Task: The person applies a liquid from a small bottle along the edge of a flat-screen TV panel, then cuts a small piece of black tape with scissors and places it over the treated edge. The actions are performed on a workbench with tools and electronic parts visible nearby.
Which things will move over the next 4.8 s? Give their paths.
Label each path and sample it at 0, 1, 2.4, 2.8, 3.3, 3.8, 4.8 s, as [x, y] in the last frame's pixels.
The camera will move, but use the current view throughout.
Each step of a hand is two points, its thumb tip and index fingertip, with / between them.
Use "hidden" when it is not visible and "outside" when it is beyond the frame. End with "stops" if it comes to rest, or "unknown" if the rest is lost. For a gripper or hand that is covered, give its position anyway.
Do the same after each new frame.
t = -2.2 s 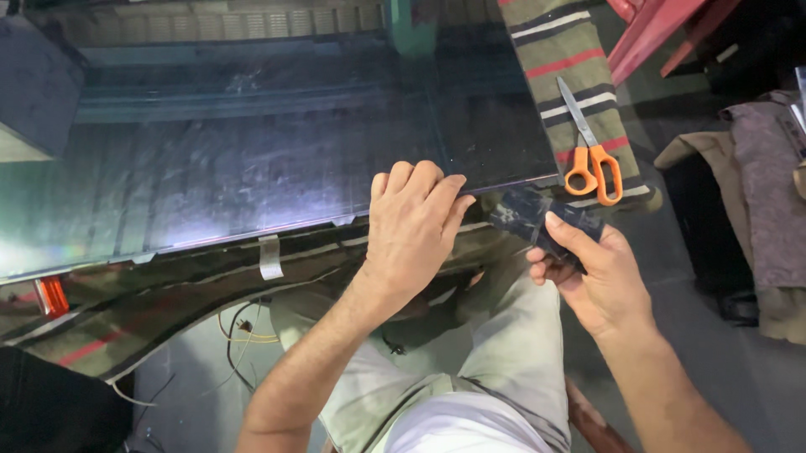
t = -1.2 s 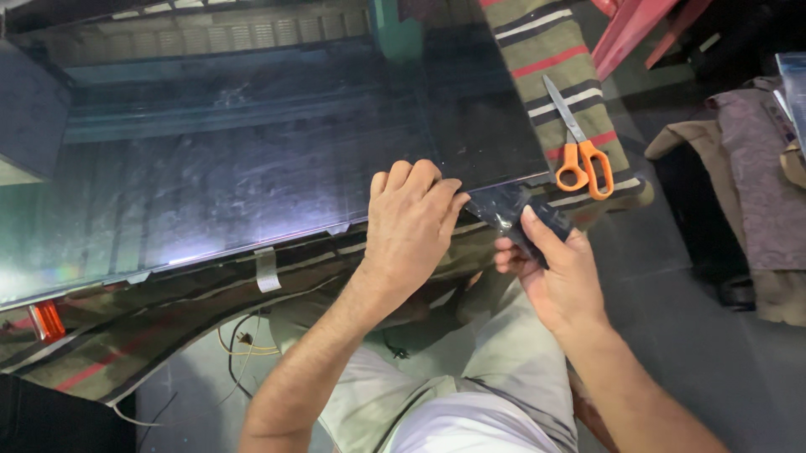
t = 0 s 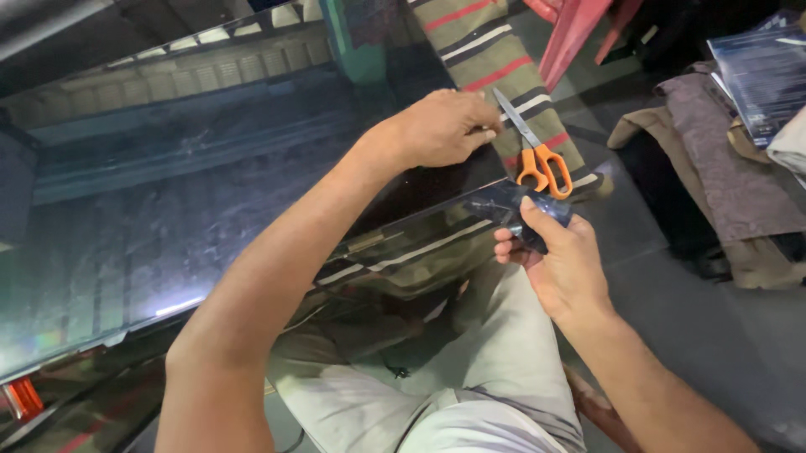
dark plastic film piece: [519, 211] [519, 221] [509, 228] [513, 237] [503, 228] [498, 227] [537, 215]
left hand: [495, 138]/[498, 130] [491, 168]/[496, 150] [496, 193]/[497, 157] [489, 210]/[496, 162] [492, 211]/[499, 161] stops

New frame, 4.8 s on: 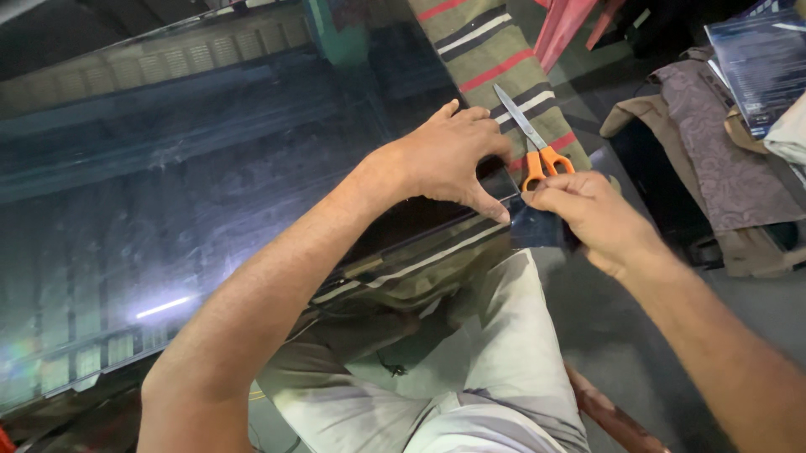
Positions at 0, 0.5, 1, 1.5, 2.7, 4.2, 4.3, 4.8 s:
dark plastic film piece: [542, 224] [548, 226] [553, 219] [540, 220] [580, 263] [576, 202] [570, 219] [533, 249]
left hand: [500, 226]/[502, 165] [504, 222]/[499, 164] [505, 220]/[499, 167] [503, 219]/[502, 163] [527, 250]/[519, 231] [489, 216]/[504, 207] [485, 218]/[496, 209] [473, 225]/[458, 201]
right hand: [532, 195]/[525, 209] [532, 196]/[524, 208] [530, 194]/[528, 202] [531, 194]/[525, 203] [584, 236]/[569, 230] [549, 181]/[545, 178] [548, 194]/[544, 189] [528, 215]/[520, 214]

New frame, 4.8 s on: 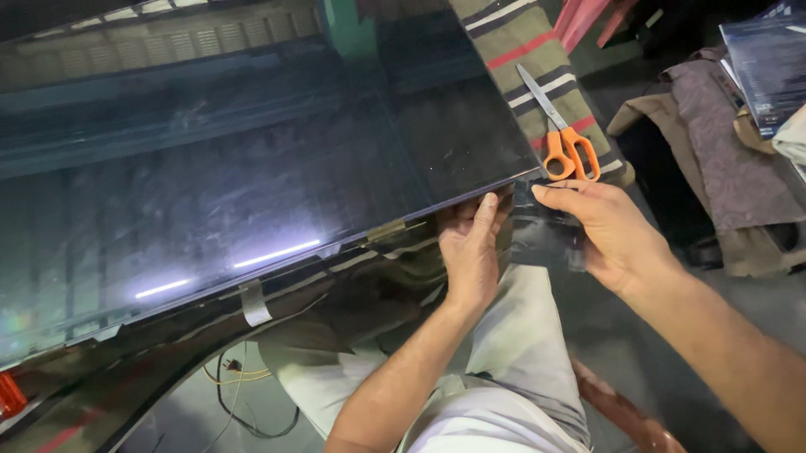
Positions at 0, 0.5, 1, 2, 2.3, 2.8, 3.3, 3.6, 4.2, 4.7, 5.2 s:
dark plastic film piece: [549, 224] [542, 215] [529, 209] [526, 191] [531, 191] [539, 184] [551, 186] [556, 184] [557, 185] [561, 189] [584, 178]
flat-screen TV panel: [233, 132] [219, 144] [210, 145] [188, 136] [195, 137] [197, 141] [183, 151] [181, 152] [189, 147] [182, 151] [181, 151]
left hand: [490, 199]/[475, 176] [492, 192]/[492, 177] [487, 196]/[480, 175] [482, 168]/[492, 155] [499, 155]/[515, 145] [509, 155]/[519, 147] [499, 174]/[502, 159] [491, 177]/[458, 153] [482, 151]/[491, 142] [501, 171]/[502, 154] [518, 161]/[513, 145]
right hand: [546, 189]/[537, 190] [543, 184]/[539, 177] [533, 179]/[532, 169] [538, 156]/[537, 155] [542, 153]/[539, 139] [550, 147]/[543, 140] [554, 144]/[548, 146] [553, 143]/[549, 144] [547, 140]/[554, 143] [550, 137]/[558, 142] [557, 140]/[555, 147]

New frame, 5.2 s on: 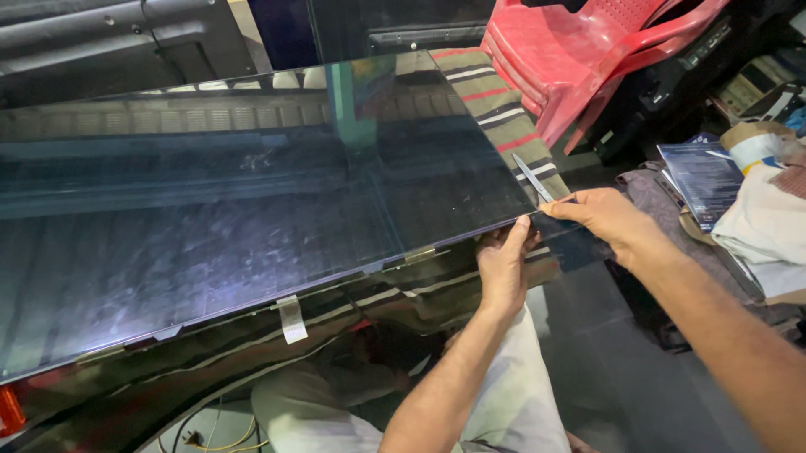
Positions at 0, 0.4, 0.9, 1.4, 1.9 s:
dark plastic film piece: [572, 239] [571, 247] [569, 246] [563, 239] [569, 190]
left hand: [520, 221]/[514, 210] [522, 221]/[519, 212] [522, 221]/[522, 212] [523, 226]/[531, 221] [526, 230]/[533, 228]
right hand: [549, 208]/[547, 215] [547, 209]/[543, 213] [543, 210]/[544, 211] [544, 196]/[545, 198] [557, 156]/[560, 156]

